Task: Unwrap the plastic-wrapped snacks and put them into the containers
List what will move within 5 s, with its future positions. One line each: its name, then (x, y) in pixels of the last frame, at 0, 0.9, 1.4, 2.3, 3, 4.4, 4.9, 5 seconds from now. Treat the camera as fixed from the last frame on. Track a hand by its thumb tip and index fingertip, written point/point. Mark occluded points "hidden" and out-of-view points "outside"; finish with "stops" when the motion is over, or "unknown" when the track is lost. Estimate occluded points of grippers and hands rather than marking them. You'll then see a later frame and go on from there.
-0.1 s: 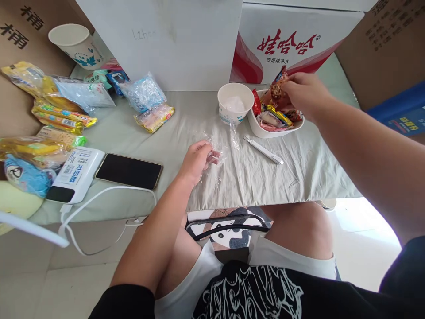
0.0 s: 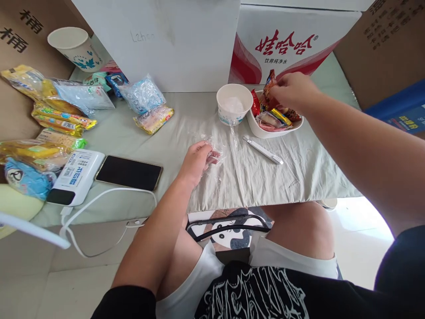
red-brown snack packet: (270, 87) (262, 94) (264, 97) stops
clear plastic wrap sheet: (220, 149) (215, 156) (232, 163) (241, 154) (252, 167) (244, 181) (245, 177) (247, 174)
left hand: (215, 149)/(210, 153) (214, 153)/(210, 160) (211, 145)/(208, 150) (211, 141)/(200, 142) (201, 147)/(198, 147) (243, 159)/(241, 157) (230, 144)/(227, 158) (237, 154)/(230, 156)
right hand: (272, 90)/(274, 96) (262, 97)/(270, 93) (257, 149)/(262, 150) (283, 139)/(279, 145) (304, 140)/(295, 149) (251, 161)/(251, 159) (278, 147)/(262, 162) (268, 154)/(259, 153)

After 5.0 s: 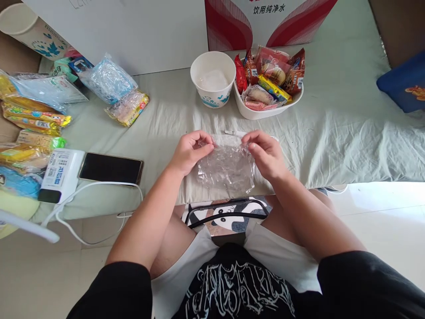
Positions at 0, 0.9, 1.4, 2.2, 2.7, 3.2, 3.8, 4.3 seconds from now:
clear plastic wrap sheet: (226, 167) (227, 156) (236, 134) (229, 145) hidden hidden hidden hidden
blue snack packet: (110, 80) (110, 80) (110, 80) (110, 80) (110, 80) (110, 80) (121, 83) (176, 125)
clear plastic wrap sheet: (110, 80) (110, 80) (110, 80) (110, 80) (110, 80) (110, 80) (121, 83) (178, 125)
left hand: (216, 144)/(209, 146) (206, 141)/(205, 142) (202, 131)/(189, 126) (212, 137)/(215, 140) (196, 136)/(195, 144) (184, 141)/(184, 153) (178, 141)/(178, 160) (143, 135)/(148, 156)
right hand: (246, 143)/(242, 141) (250, 140)/(248, 145) (244, 142)/(252, 140) (233, 149)/(242, 146) (210, 81)/(214, 79) unknown

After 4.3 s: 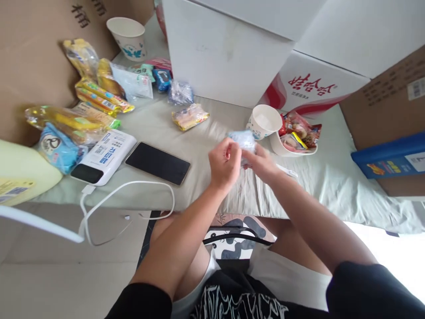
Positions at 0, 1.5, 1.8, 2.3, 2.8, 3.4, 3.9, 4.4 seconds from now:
white bowl of snacks: (296, 138) (354, 163) (342, 138) (345, 106) (340, 111) stops
blue snack packet: (242, 142) (238, 152) stops
clear plastic wrap sheet: (242, 142) (241, 153) stops
left hand: (238, 143)/(234, 158) (310, 130)/(315, 116) (300, 134)/(299, 129) (300, 135)/(299, 131) (317, 162)/(324, 154) (261, 196)/(255, 203) (229, 169)/(213, 174) (230, 159)/(222, 167)
right hand: (237, 147)/(238, 149) (344, 177)/(344, 181) (332, 149)/(332, 149) (327, 118)/(328, 110) (325, 189)/(318, 179) (267, 152)/(259, 150) (141, 99)/(134, 100) (200, 124)/(193, 122)

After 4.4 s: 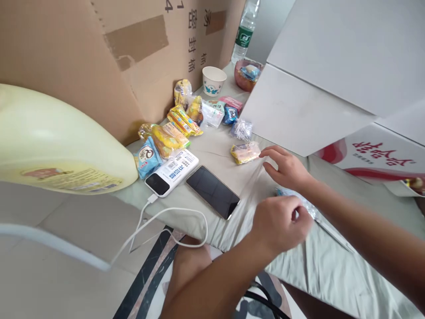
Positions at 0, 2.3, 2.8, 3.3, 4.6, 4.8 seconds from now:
white utility knife: (335, 236) (335, 236) (335, 236) (335, 236) (345, 230) (380, 245)
blue snack packet: (292, 196) (292, 196) (292, 196) (292, 196) (307, 208) (319, 220)
clear plastic wrap sheet: (299, 198) (299, 198) (299, 198) (299, 198) (308, 211) (320, 223)
pink translucent bowl: (248, 75) (224, 23) hidden hidden (371, 197) (371, 197)
bunch of wrapped yellow and blue snacks: (249, 72) (226, 25) (235, 90) (241, 131) stops
left hand: (302, 213)/(295, 220) (288, 237)/(283, 230) (286, 237)/(285, 240) (283, 219)/(283, 224) (309, 219)/(293, 196) (325, 234)/(306, 202)
right hand: (266, 163)/(258, 158) (225, 62)/(223, 50) unknown

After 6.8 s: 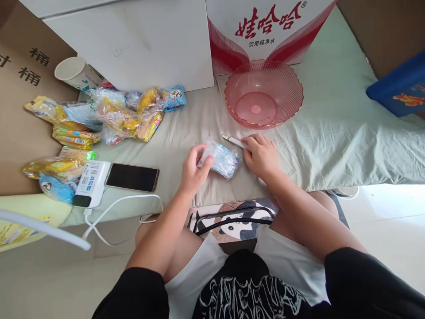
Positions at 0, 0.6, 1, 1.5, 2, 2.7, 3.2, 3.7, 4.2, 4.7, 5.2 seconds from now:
blue snack packet: (220, 159) (222, 154) (227, 156) (227, 159) (226, 165) (222, 169) (217, 170) (225, 172) (271, 73) (250, 105) (250, 105)
white snack packet: hidden hidden (225, 140) (225, 144) (225, 149) (224, 152) (227, 160) (220, 164) (248, 126) (275, 89) (275, 89)
clear plastic wrap sheet: (222, 160) (205, 153) (209, 156) (208, 162) (225, 176) (209, 168) (208, 163) (205, 165) (214, 167) (207, 170) (210, 186)
left hand: (209, 155)/(204, 146) (188, 147)/(180, 140) (208, 163)/(203, 153) (207, 185)/(205, 191) (207, 161)/(207, 153) (189, 134)/(191, 150) (183, 137)/(186, 149) (179, 139)/(183, 149) (183, 139)/(187, 150) (188, 143)/(188, 155) (197, 156)/(189, 169)
right hand: (247, 148)/(240, 142) (256, 149)/(252, 149) (245, 160)/(242, 150) (251, 183)/(248, 186) (236, 166)/(232, 154) (227, 170)/(227, 150) (223, 170)/(222, 163) (224, 173)/(220, 167) (271, 87)/(280, 75) (250, 135)/(248, 125) (241, 157)/(238, 137)

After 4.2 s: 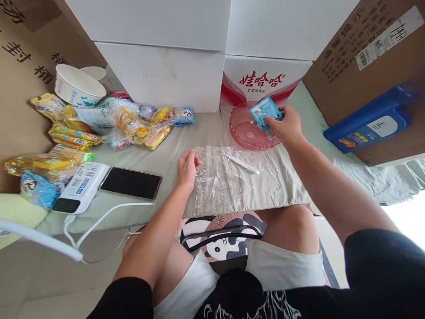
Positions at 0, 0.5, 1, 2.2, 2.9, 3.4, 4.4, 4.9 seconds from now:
white utility knife: (243, 164) (243, 164) (236, 161) (235, 168) stops
blue snack packet: (265, 113) (248, 132) stops
white snack packet: (246, 148) (266, 123) stops
clear plastic wrap sheet: (220, 177) (216, 179) (219, 192) (194, 189) (169, 194) (199, 187) (223, 166) (221, 169)
white paper cup with teal print: (79, 87) (79, 87) (79, 87) (79, 87) (56, 88) (214, 126) stops
left hand: (193, 151)/(196, 161) (199, 155)/(197, 165) (210, 166)/(198, 178) (180, 175)/(181, 157) (173, 175)/(181, 160) (182, 175)/(184, 163) (189, 158)/(177, 143) (198, 162)/(189, 149)
right hand: (266, 122)/(271, 115) (251, 154)/(250, 146) (240, 172)/(238, 155) (187, 139)/(181, 133) (78, 110)/(56, 103) (221, 146)/(215, 137) (252, 160)/(256, 151) (252, 159)/(257, 154)

